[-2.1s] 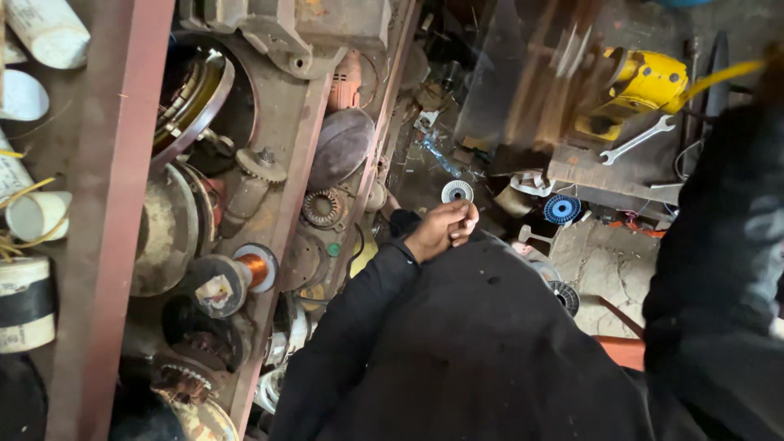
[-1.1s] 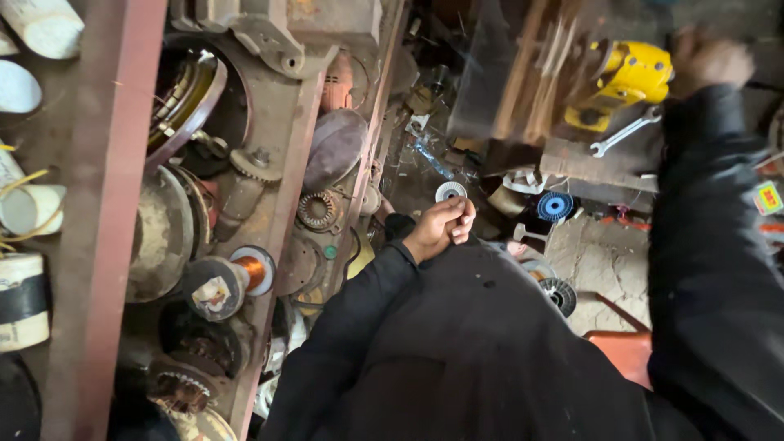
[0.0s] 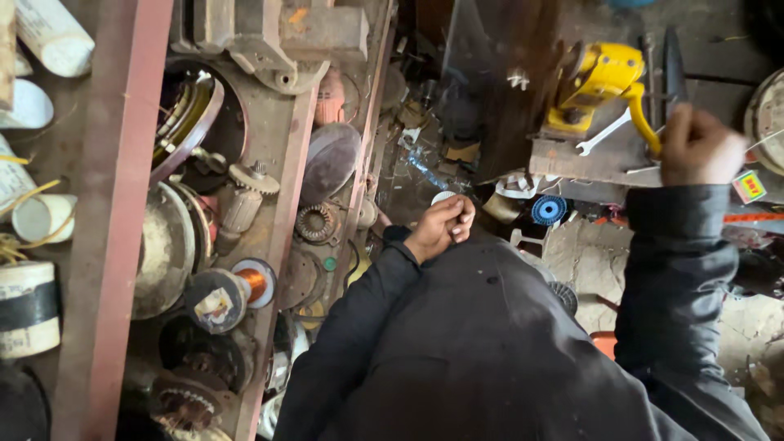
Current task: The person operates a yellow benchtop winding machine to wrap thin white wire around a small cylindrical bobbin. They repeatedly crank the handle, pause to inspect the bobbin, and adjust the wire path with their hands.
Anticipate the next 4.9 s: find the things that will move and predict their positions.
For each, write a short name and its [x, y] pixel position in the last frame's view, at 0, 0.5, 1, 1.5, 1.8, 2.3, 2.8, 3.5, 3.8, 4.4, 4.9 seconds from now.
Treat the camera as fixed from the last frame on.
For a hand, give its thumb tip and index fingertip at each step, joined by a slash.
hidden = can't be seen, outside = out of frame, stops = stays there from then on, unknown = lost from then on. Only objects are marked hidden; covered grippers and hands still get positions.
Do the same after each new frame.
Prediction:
yellow crank handle with wooden grip: [644, 127] [653, 63] [681, 86] [631, 104] [662, 118] [644, 87] [687, 88] [653, 132] [680, 56] [669, 114] [644, 90]
winding frame with copper wire coils: [508, 74] [524, 62] [522, 51] [519, 55] [520, 62] [515, 71] [524, 72] [519, 77] [511, 77] [521, 78] [529, 66]
right hand: [683, 124]/[674, 133] [647, 50]/[657, 64] outside/[754, 71] [639, 98]/[640, 113] [725, 96]/[728, 102] [658, 52]/[662, 68] [749, 62]/[757, 57] [696, 124]/[687, 135] [735, 3]/[737, 11] [736, 95]/[710, 111] [650, 75]/[654, 90]

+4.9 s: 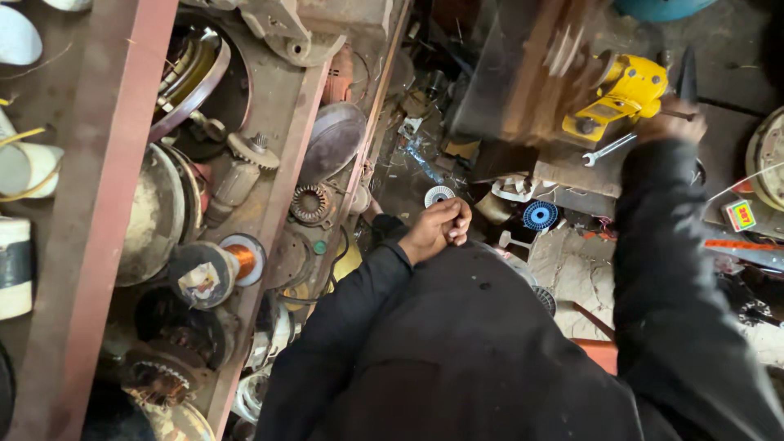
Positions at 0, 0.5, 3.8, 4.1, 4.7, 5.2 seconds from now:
yellow crank handle with wooden grip: [649, 109] [709, 89] [671, 143] [694, 67] [692, 121] [640, 120]
right hand: [657, 95]/[659, 109] [771, 59]/[774, 57] [714, 138]/[715, 145] [716, 34]/[739, 44] [753, 107]/[746, 111] [651, 119]/[655, 124]

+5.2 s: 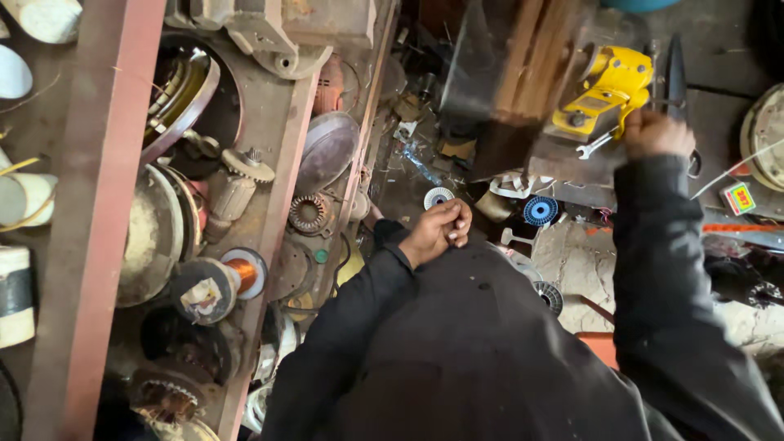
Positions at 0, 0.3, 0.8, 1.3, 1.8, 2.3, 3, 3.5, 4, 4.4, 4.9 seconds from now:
yellow crank handle with wooden grip: [630, 113] [672, 122] [637, 102] [696, 66] [635, 134] [658, 62] [646, 105] [635, 140] [644, 78] [653, 134] [650, 85]
winding frame with copper wire coils: [527, 67] [525, 59] [528, 62] [530, 61] [517, 68] [535, 64] [526, 53] [518, 44] [529, 54] [522, 57] [524, 60]
right hand: [640, 112]/[645, 116] [741, 109]/[743, 113] [642, 97]/[649, 106] [769, 22]/outside [666, 138]/[662, 147] [697, 38]/[701, 42] unknown

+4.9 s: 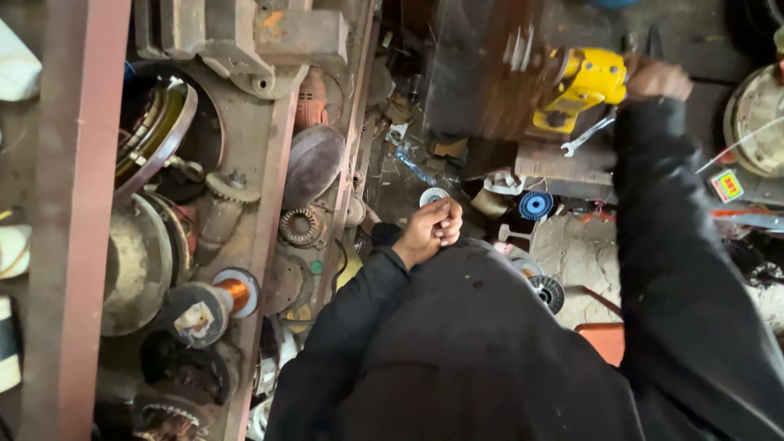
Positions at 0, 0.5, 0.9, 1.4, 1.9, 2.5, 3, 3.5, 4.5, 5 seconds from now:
yellow crank handle with wooden grip: [627, 81] [662, 86] [617, 97] [662, 65] [609, 128] [639, 51] [598, 133] [604, 128] stops
winding frame with copper wire coils: [502, 64] [503, 70] [507, 69] [508, 64] [503, 62] [511, 71] [501, 101] [506, 67] [510, 76] [509, 73]
left hand: [445, 205]/[450, 218] [447, 200]/[451, 214] [444, 209]/[449, 221] [443, 202]/[449, 214] [444, 206]/[448, 219] [445, 191]/[450, 205] [448, 180]/[452, 189] [433, 190]/[437, 175] [481, 90]/[476, 73] [477, 91]/[482, 75]
right hand: [636, 63]/[638, 69] [755, 38]/[760, 42] [618, 85]/[625, 92] [753, 12]/[742, 25] [625, 127]/[624, 141] [687, 3]/[687, 15] [626, 118]/[622, 120] [565, 140]/[538, 141] [475, 169]/[482, 153] [441, 171]/[432, 167]

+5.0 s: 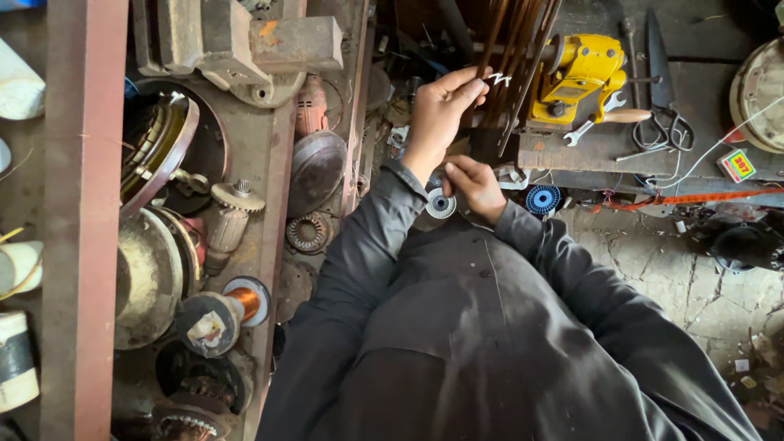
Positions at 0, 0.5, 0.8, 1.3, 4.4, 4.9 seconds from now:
winding frame with copper wire coils: [512, 64] [507, 92] [502, 101] [500, 107] [473, 19] [474, 11]
left hand: [480, 84]/[485, 68] [481, 85]/[489, 69] [480, 84]/[489, 78] [481, 83]/[489, 84] [461, 82]/[465, 76] [461, 81]/[467, 76]
right hand: [448, 168]/[438, 164] [447, 158]/[443, 156] [444, 197]/[436, 192] [453, 159]/[446, 150] unknown

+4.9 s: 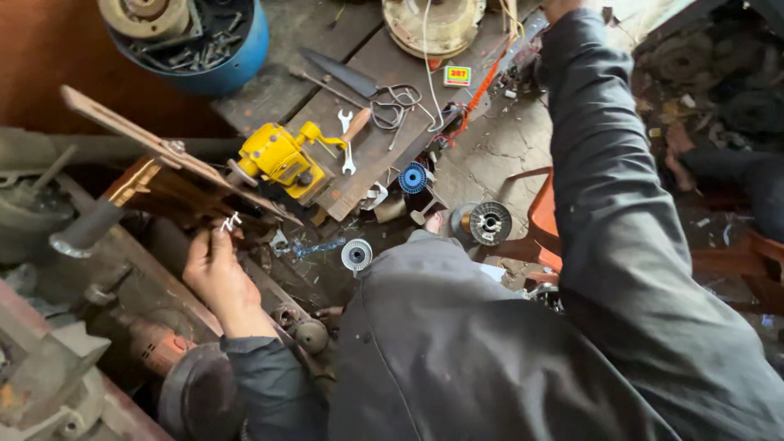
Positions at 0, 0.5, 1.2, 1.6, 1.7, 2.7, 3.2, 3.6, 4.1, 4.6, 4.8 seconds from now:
winding frame with copper wire coils: [172, 186] [171, 186] [175, 186] [273, 183] [269, 187] [253, 228] [210, 273] [220, 259] [231, 244] [207, 230] [207, 230]
left hand: [224, 229]/[224, 221] [226, 226]/[226, 217] [229, 225]/[226, 215] [260, 205]/[250, 188] [253, 209]/[240, 190] [246, 263]/[235, 252] [214, 276]/[202, 260] unknown

